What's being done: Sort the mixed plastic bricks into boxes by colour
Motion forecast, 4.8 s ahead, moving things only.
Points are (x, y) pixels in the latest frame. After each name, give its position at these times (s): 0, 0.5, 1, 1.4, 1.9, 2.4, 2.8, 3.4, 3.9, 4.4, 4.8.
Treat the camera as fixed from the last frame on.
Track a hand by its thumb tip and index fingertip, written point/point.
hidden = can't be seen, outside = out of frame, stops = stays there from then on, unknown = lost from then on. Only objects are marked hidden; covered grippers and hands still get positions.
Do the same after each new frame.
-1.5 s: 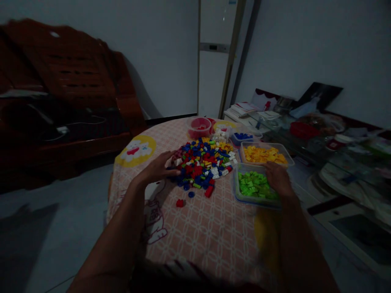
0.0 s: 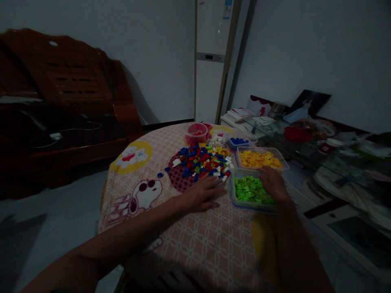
left hand: (215, 202)/(224, 187) (206, 166)/(212, 162) (205, 158)/(206, 158) (206, 162)/(207, 162) (226, 155)/(226, 155) (220, 157)/(222, 157) (208, 161)/(212, 162) (215, 166)/(219, 165) (212, 163)/(219, 165) (214, 168)/(217, 168) (214, 169)/(217, 169)

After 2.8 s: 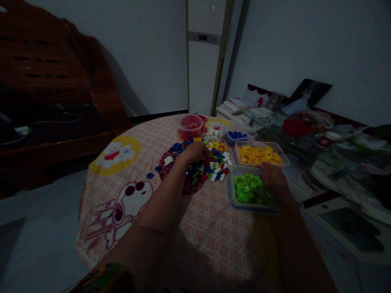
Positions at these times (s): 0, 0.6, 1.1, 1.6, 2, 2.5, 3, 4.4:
left hand: (204, 158)/(208, 159) (212, 163)/(216, 162) (208, 160)/(216, 162) (210, 165)/(214, 165) (211, 166)/(214, 167) (212, 168)/(214, 167) (209, 163)/(212, 164) (197, 171)/(198, 172)

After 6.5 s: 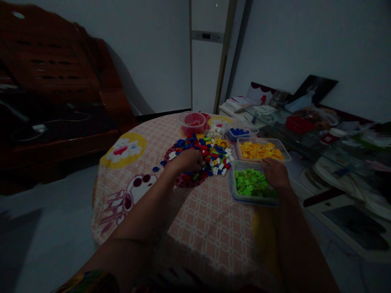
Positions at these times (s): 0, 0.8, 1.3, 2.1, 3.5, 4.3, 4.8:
small green brick: hidden (205, 162) (238, 172) hidden hidden hidden hidden
left hand: (197, 168)/(199, 168) (204, 168)/(207, 167) (237, 175)/(240, 173) (196, 157)/(199, 157) (205, 165)/(208, 165) (214, 162)/(216, 163) (202, 166)/(207, 166)

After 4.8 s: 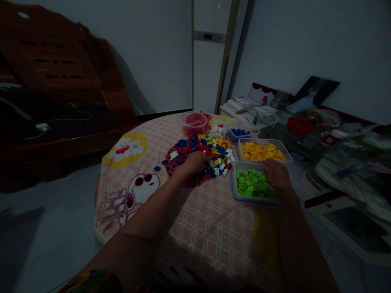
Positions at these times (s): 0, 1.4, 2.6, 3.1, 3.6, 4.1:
small green brick: (206, 156) (244, 172) hidden hidden hidden hidden
small green brick: hidden hidden hidden hidden (217, 165) (239, 172)
left hand: (204, 166)/(208, 166) (243, 179)/(248, 170) (209, 166)/(213, 167) (213, 167)/(217, 166) (215, 167)/(219, 168) (238, 173)/(241, 171)

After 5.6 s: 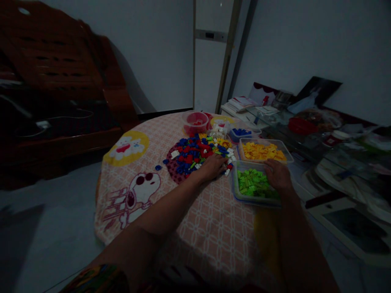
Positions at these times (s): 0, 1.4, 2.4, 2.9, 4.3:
left hand: (226, 168)/(228, 163) (221, 171)/(226, 170) (225, 164)/(230, 162) (190, 149)/(191, 149) (188, 160)/(191, 158)

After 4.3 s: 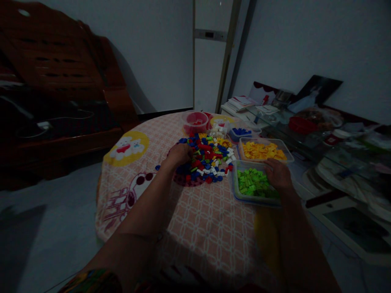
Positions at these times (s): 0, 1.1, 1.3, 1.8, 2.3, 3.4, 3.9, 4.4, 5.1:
left hand: (188, 159)/(191, 158) (206, 157)/(203, 156) (211, 160)/(209, 159) (213, 158)/(218, 156) (223, 161)/(226, 157) (199, 160)/(203, 161) (195, 162)/(197, 161) (216, 160)/(217, 160) (211, 162)/(216, 163)

